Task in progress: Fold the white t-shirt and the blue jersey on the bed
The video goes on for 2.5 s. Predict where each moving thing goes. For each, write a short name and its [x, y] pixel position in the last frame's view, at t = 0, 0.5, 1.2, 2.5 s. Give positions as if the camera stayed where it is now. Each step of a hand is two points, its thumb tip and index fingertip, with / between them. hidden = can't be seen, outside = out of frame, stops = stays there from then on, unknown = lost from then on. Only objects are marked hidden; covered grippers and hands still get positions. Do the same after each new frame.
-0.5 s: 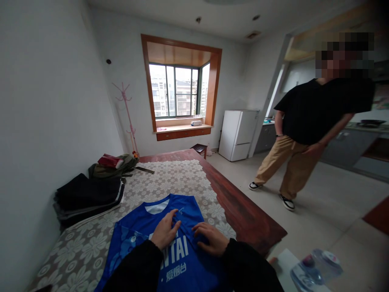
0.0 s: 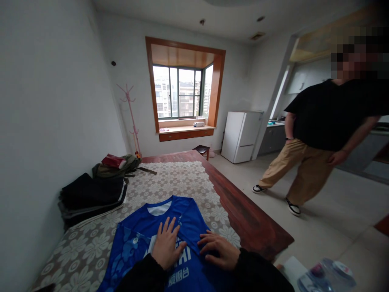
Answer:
blue marathon jersey: [163, 255] [164, 262] [167, 258] [165, 238]
left hand: [183, 245]/[181, 229] [126, 233]/[126, 224] [125, 218]/[124, 219] [150, 203]/[150, 195]
right hand: [206, 262]/[199, 258] [187, 218]/[187, 205] [189, 203]/[187, 201] [175, 197]/[174, 188]

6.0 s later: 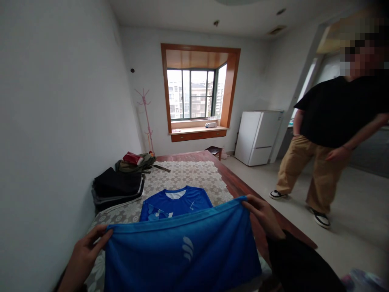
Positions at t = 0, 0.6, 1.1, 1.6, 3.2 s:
blue marathon jersey: [181, 239] [179, 222] [180, 222] [179, 225] [179, 233]
left hand: [119, 222]/[116, 221] [141, 195]/[138, 196] [136, 220]/[133, 226] [123, 264]/[122, 271] [119, 240]/[119, 239]
right hand: [242, 203]/[239, 203] [206, 184]/[206, 184] [218, 201]/[222, 206] [233, 231]/[236, 236] [240, 217]/[239, 218]

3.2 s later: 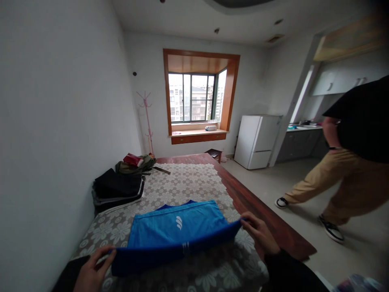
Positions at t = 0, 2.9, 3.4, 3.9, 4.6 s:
blue marathon jersey: [179, 235] [178, 219] [178, 222] stops
right hand: [240, 220]/[239, 222] [217, 200]/[214, 202] [221, 224]/[219, 217] [226, 222]/[227, 225] [229, 223]/[228, 222]

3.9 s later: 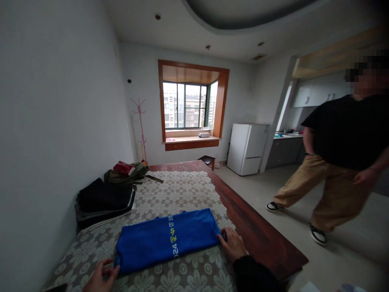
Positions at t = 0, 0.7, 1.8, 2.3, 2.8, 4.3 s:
blue marathon jersey: [170, 238] [170, 239] [169, 235] [168, 233] [169, 241] [140, 249]
right hand: [220, 234]/[221, 237] [224, 234]/[222, 233] [199, 225]/[202, 213] [201, 224]/[203, 214] [203, 225]/[203, 215] [122, 230]/[120, 227]

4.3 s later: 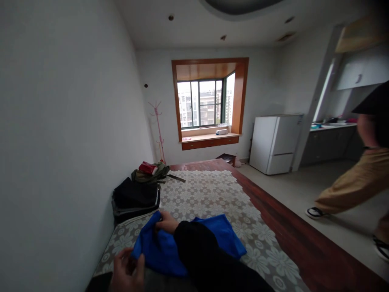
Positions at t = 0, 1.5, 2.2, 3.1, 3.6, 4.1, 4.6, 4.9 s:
blue marathon jersey: [173, 250] [210, 242] [208, 244] [209, 238] [250, 209] [256, 208] stops
black t-shirt: [136, 194] [136, 194] [136, 194] [136, 194] [136, 194] [138, 193] [202, 241] [201, 247]
right hand: [154, 229]/[152, 227] [217, 241]/[211, 224] [227, 242]/[226, 232] [230, 239]/[217, 226] [266, 205]/[254, 195] [254, 224]/[241, 208] [230, 238]/[225, 224] [207, 282]/[203, 252]

